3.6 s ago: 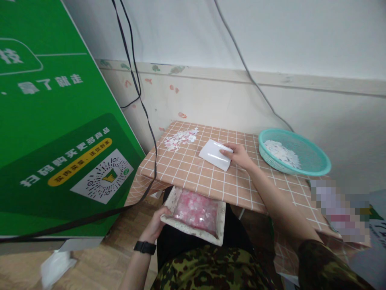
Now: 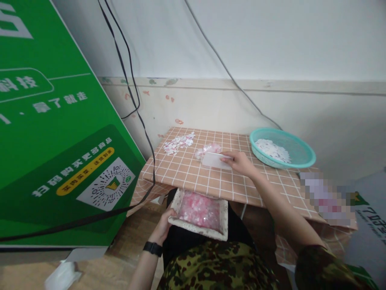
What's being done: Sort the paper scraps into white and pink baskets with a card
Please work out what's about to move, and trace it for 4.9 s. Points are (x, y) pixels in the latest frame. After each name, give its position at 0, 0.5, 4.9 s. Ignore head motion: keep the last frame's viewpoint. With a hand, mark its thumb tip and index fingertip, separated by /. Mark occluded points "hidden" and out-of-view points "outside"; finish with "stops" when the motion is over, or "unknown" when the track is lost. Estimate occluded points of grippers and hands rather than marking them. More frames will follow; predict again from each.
white plastic card: (217, 160) (224, 161) (207, 152)
right hand: (224, 159)/(219, 155) (228, 157)/(224, 151) (212, 150)/(210, 143)

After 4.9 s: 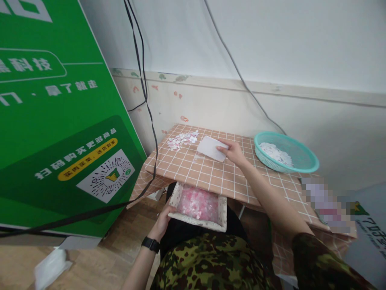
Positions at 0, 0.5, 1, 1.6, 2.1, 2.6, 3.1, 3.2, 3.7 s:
white plastic card: (212, 149) (211, 153) (211, 152) (212, 166) (224, 153) (208, 157) (224, 153) (226, 151) (212, 154)
right hand: (217, 148)/(215, 141) (215, 151)/(212, 145) (215, 149)/(214, 144) (218, 163)/(213, 158) (228, 152)/(228, 146) (212, 154)/(210, 149) (227, 151)/(226, 144) (229, 149)/(229, 142) (217, 150)/(214, 145)

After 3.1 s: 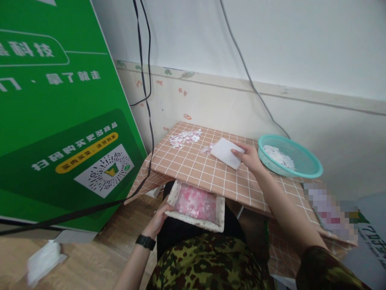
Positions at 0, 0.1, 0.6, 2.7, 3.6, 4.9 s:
white plastic card: (227, 153) (229, 152) (215, 154) (204, 143) (206, 150) (214, 156)
right hand: (232, 152)/(230, 145) (233, 149)/(233, 143) (220, 150)/(217, 144) (209, 142)/(207, 136) (211, 148)/(207, 142) (219, 153)/(217, 147)

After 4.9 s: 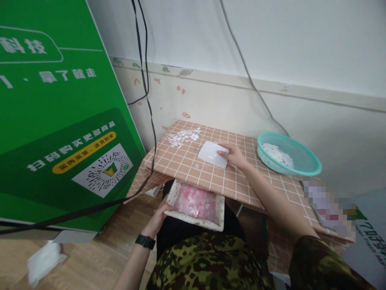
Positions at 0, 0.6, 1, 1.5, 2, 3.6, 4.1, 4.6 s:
white plastic card: (213, 155) (204, 168) (208, 142) (204, 145) (204, 143) (207, 164) (203, 187) (202, 166)
right hand: (219, 152)/(216, 145) (209, 164)/(204, 157) (213, 140)/(211, 134) (209, 143)/(206, 137) (209, 142)/(206, 136) (221, 171)/(213, 164) (222, 191)/(212, 182) (215, 171)/(206, 164)

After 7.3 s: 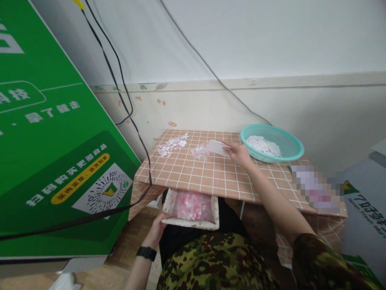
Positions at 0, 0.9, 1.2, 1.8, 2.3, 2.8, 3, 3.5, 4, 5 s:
white plastic card: (218, 148) (216, 155) (222, 153) (222, 153) (222, 153) (220, 158) (214, 162) (211, 162) (207, 158) (214, 153)
right hand: (226, 148)/(222, 142) (222, 152)/(218, 146) (225, 150)/(223, 144) (227, 148)/(225, 143) (227, 149)/(226, 144) (223, 154)/(224, 154) (220, 157)/(220, 157) (215, 159)/(215, 157) (211, 155)/(210, 153) (218, 149)/(217, 146)

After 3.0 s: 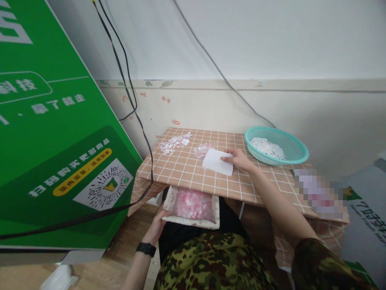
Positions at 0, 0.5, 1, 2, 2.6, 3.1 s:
white plastic card: (218, 162) (214, 161) (211, 157) (218, 153) (211, 152) (205, 152)
right hand: (224, 157)/(224, 157) (219, 158)/(219, 157) (215, 154)/(213, 152) (223, 149)/(221, 146) (217, 148)/(215, 145) (209, 149)/(206, 146)

